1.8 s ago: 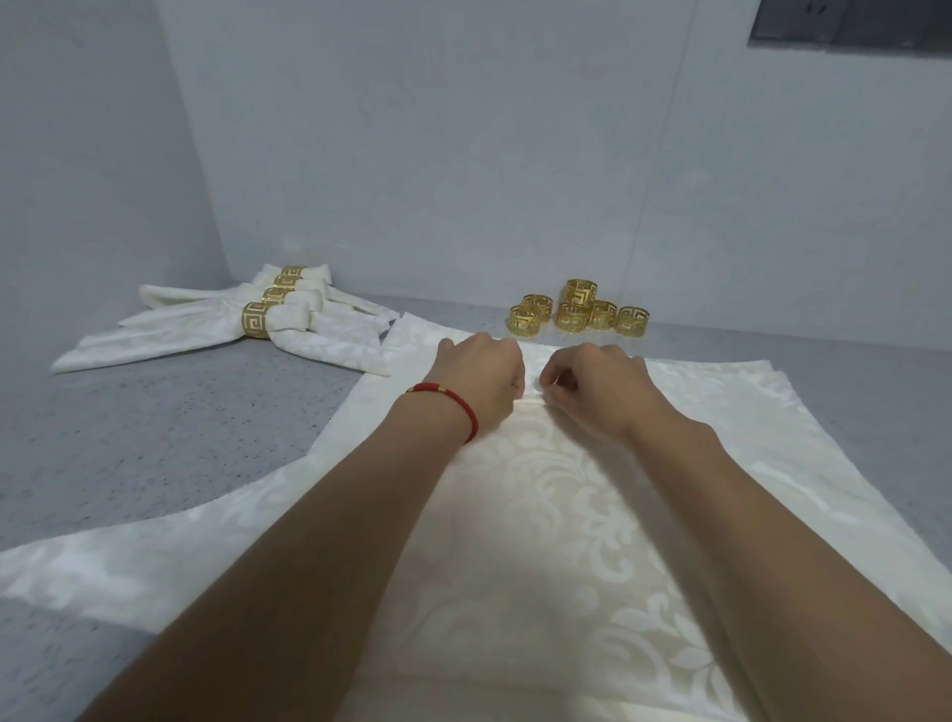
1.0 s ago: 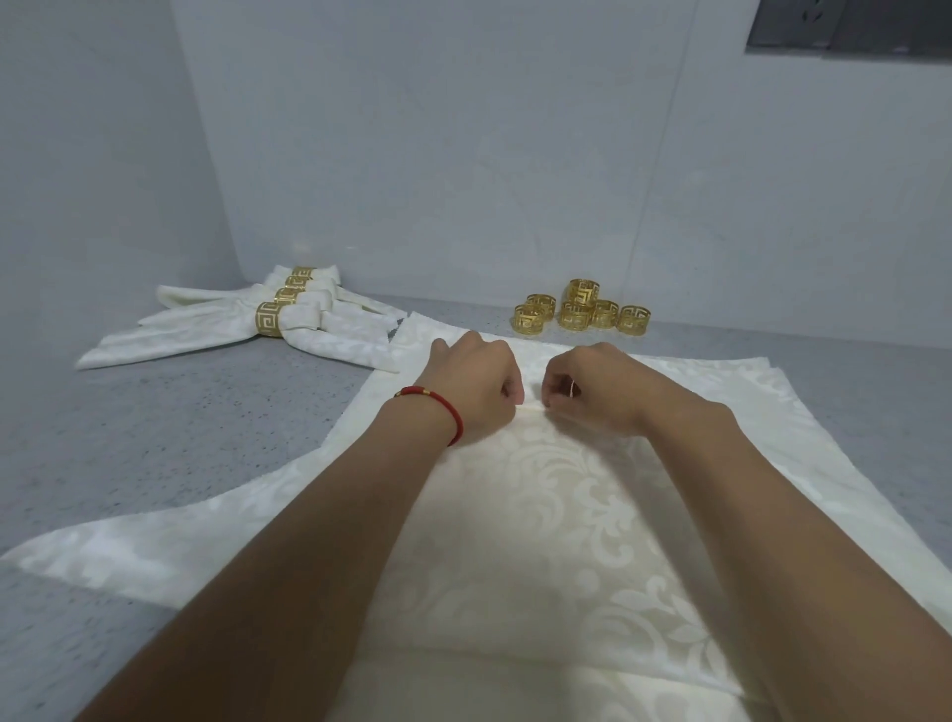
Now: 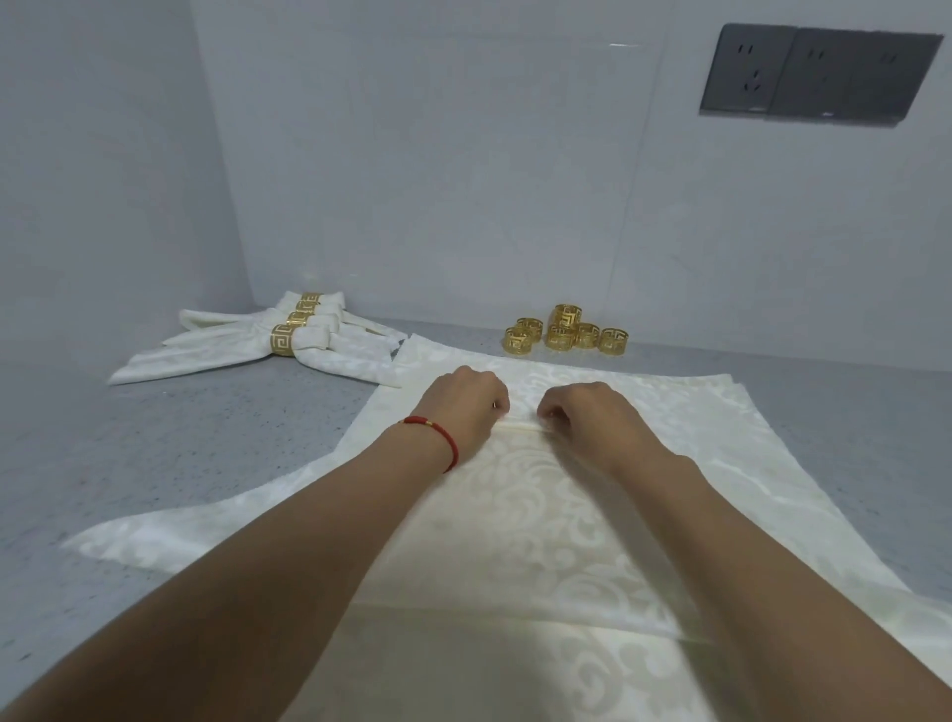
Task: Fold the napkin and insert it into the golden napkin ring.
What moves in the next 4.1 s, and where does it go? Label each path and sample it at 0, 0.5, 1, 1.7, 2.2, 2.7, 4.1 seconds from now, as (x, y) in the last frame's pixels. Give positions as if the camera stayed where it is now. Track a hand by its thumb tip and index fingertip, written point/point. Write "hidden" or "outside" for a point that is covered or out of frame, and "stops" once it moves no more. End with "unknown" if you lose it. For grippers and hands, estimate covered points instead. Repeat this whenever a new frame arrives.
cream patterned cloth napkin: (518, 509) (515, 513) (517, 517) (520, 517) (522, 522) (521, 531) (523, 543)
left hand: (484, 408)/(503, 416) (467, 412)/(496, 420) (479, 412)/(493, 418) (479, 430)/(483, 437) (454, 439)/(476, 448) (456, 453)/(472, 459) (422, 470)/(454, 471)
right hand: (561, 417)/(543, 418) (558, 426)/(543, 421) (557, 427)/(554, 428) (570, 438)/(565, 444) (591, 454)/(568, 449) (570, 479)/(567, 470) (611, 512)/(601, 502)

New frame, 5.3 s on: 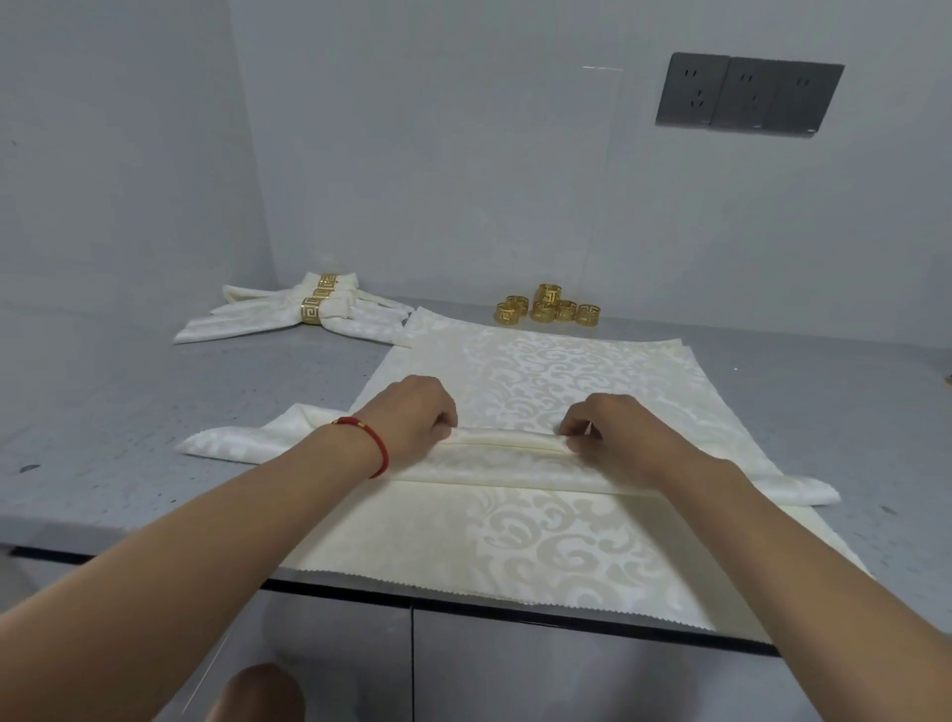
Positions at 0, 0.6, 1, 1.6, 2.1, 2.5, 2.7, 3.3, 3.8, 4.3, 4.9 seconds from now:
cream patterned cloth napkin: (509, 457) (508, 465) (510, 471) (504, 475) (491, 478) (459, 475) (455, 473) (451, 481) (547, 479) (558, 490) (566, 500)
left hand: (447, 421)/(451, 422) (438, 438)/(452, 433) (416, 459)/(439, 460) (414, 480)/(421, 491) (449, 490)/(445, 500) (446, 453)/(447, 450) (453, 469)/(441, 459) (431, 467)/(446, 481) (491, 479)/(474, 483) (489, 489)/(462, 478) (492, 498)/(466, 482)
right hand: (575, 435)/(567, 441) (579, 445)/(563, 442) (596, 473)/(585, 468) (593, 487)/(581, 481) (521, 443)/(550, 464) (462, 449)/(467, 407) (462, 462)/(463, 414) (455, 468)/(464, 418) (544, 428)/(520, 414) (571, 480)/(608, 486) (578, 477)/(576, 488)

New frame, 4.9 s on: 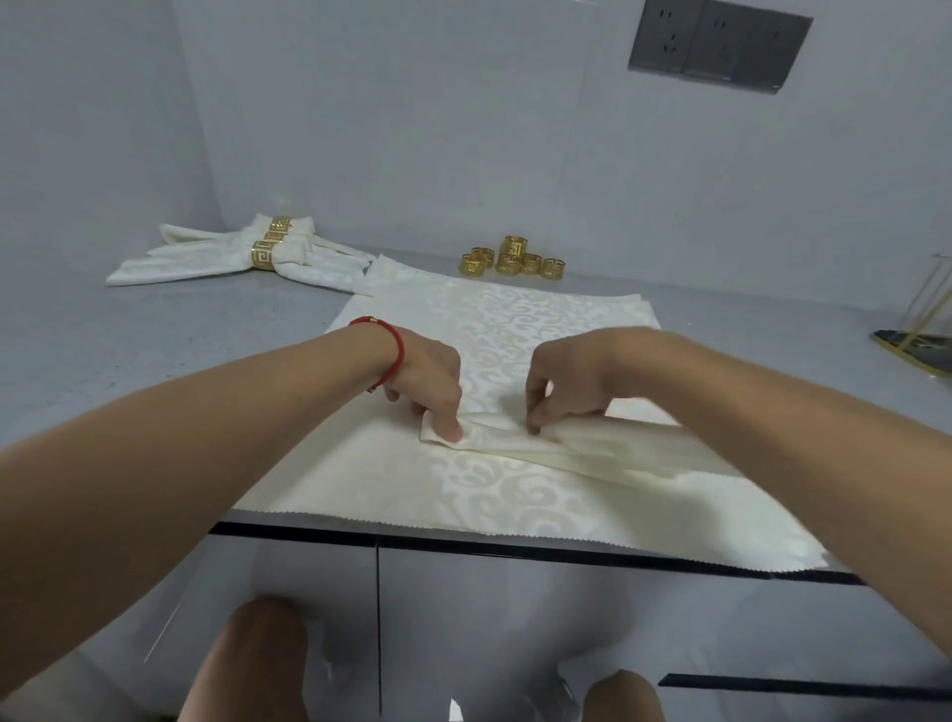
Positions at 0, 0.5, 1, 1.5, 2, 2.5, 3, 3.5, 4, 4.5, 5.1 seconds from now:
cream patterned cloth napkin: (528, 441) (512, 441) (485, 438) (484, 425) (478, 401) (483, 403) (490, 404) (473, 344) (450, 302) (447, 302) (453, 282)
golden napkin ring: (513, 246) (513, 246) (513, 246) (513, 246) (513, 246) (513, 246) (513, 246) (513, 246) (511, 242) (515, 230) (572, 285)
left hand: (457, 441)/(431, 425) (455, 434)/(432, 418) (451, 435)/(436, 425) (479, 417)/(444, 417) (474, 402)/(457, 390) (474, 395)/(468, 402) (487, 400)/(483, 390) (450, 339)/(447, 333) (433, 305)/(424, 301) (431, 309)/(422, 303) (416, 302)/(411, 299)
right hand: (540, 419)/(538, 430) (540, 427)/(532, 425) (502, 431)/(538, 423) (487, 421)/(525, 410) (493, 403)/(478, 384) (497, 402)/(483, 386) (492, 406)/(495, 395) (521, 303)/(513, 316) (524, 241)/(521, 243) (517, 231)/(521, 242) (571, 290)/(593, 279)

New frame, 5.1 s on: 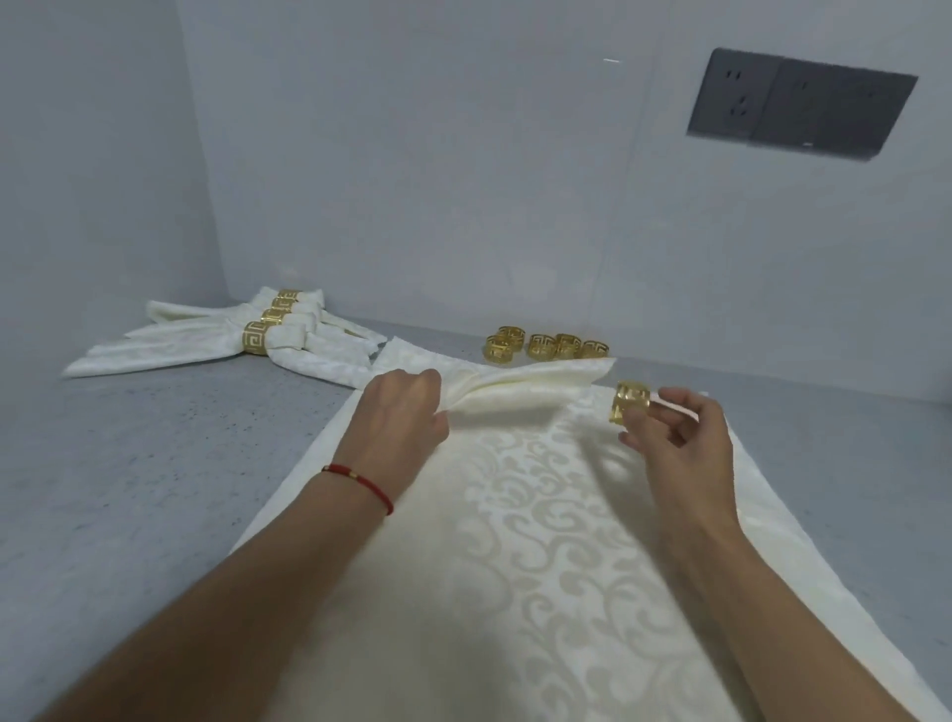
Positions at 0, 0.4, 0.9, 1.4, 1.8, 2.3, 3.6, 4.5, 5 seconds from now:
cream patterned cloth napkin: (473, 390) (488, 391) (487, 404) (489, 424) (514, 424) (523, 422) (523, 449) (477, 468) (442, 596)
golden napkin ring: (631, 403) (653, 399) (594, 435) (575, 454) (547, 429) (558, 432) (534, 451) (481, 469) (439, 612)
left hand: (425, 414)/(417, 413) (426, 426)/(419, 420) (430, 429)/(419, 424) (435, 446)/(431, 440) (477, 445)/(479, 450) (489, 424)/(487, 440) (533, 446)/(533, 427) (463, 448)/(464, 444) (441, 585)/(421, 582)
right hand: (629, 410)/(658, 394) (649, 416)/(669, 383) (587, 461)/(599, 390) (571, 480)/(573, 428) (538, 454)/(568, 406) (571, 426)/(552, 434) (556, 442)/(554, 446) (510, 465)/(524, 465) (449, 638)/(470, 516)

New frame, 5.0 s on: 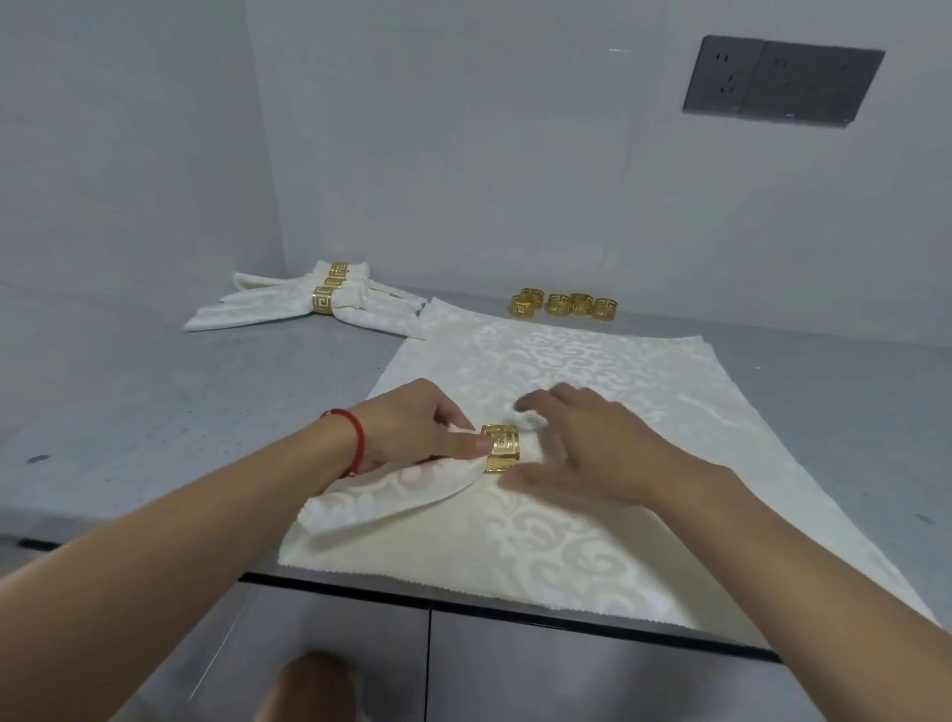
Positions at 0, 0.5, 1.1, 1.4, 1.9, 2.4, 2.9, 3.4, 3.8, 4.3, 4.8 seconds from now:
cream patterned cloth napkin: (498, 453) (499, 452) (499, 450) (479, 425) (405, 395) (331, 389) (303, 354) (304, 317) (310, 316) stops
golden napkin ring: (501, 448) (502, 446) (502, 444) (482, 420) (406, 391) (333, 386) (302, 353) (305, 317) stops
cream patterned cloth napkin: (558, 499) (558, 499) (558, 499) (558, 499) (558, 499) (558, 499) (558, 499) (558, 499) (558, 499) (558, 499) (572, 427)
left hand: (499, 439)/(483, 446) (485, 444)/(470, 415) (468, 433)/(463, 437) (448, 417)/(444, 423) (375, 374)/(378, 380) (349, 390)/(349, 379) (282, 327)/(277, 310) (257, 372)/(250, 370) (260, 373)/(253, 370) (263, 373)/(253, 375) (442, 417)/(443, 420)
right hand: (505, 475)/(513, 407) (542, 412)/(541, 429) (534, 462)/(552, 454) (511, 451)/(532, 418) (430, 367)/(441, 381) (364, 368)/(367, 380) (335, 348)/(342, 353) (328, 306)/(344, 316) (332, 304)/(356, 305) (508, 334)/(510, 345) (708, 405)/(702, 405)

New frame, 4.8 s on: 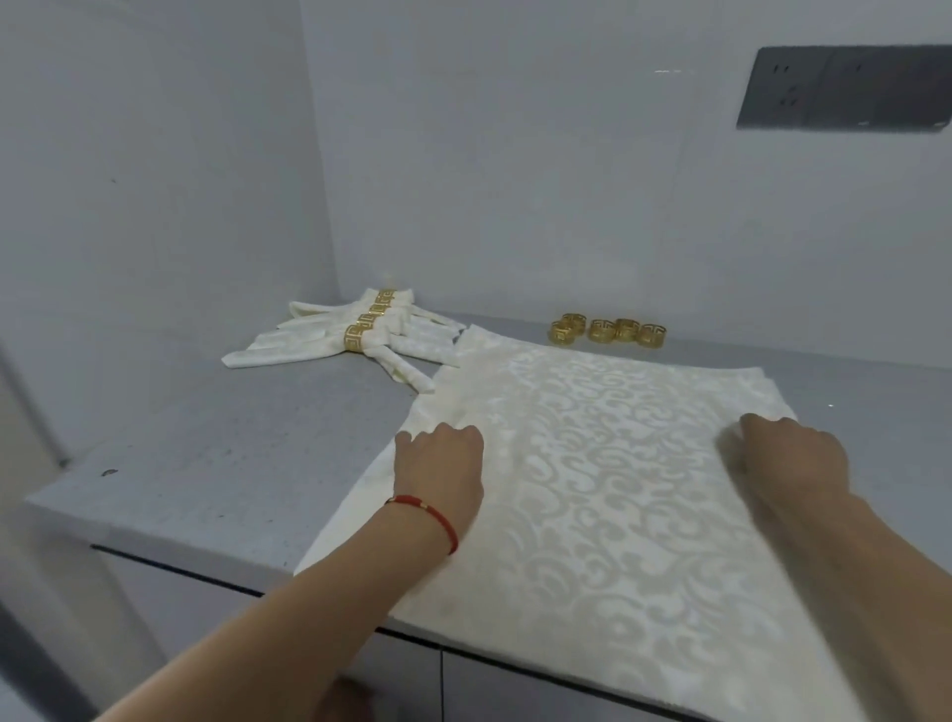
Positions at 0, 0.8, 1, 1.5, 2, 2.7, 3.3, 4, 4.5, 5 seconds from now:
cream patterned cloth napkin: (595, 469) (580, 489) (578, 483) (569, 493) (569, 497) (534, 505) (528, 475) (539, 481) (547, 487) (544, 487)
left hand: (463, 450)/(463, 454) (431, 426)/(440, 414) (477, 526)/(499, 511) (440, 649)/(537, 659) (405, 647)/(446, 653) (447, 472)/(395, 499) (476, 391)/(472, 390) (530, 385)/(540, 377) (535, 402)/(548, 389) (530, 359)/(538, 364)
right hand: (760, 449)/(753, 448) (688, 600)/(687, 546) (616, 701)/(621, 621) outside/(567, 642) outside/(588, 698) (614, 497)/(681, 543) (552, 414)/(557, 412) (554, 411)/(567, 419) (566, 361)/(570, 360) (570, 378)/(556, 380)

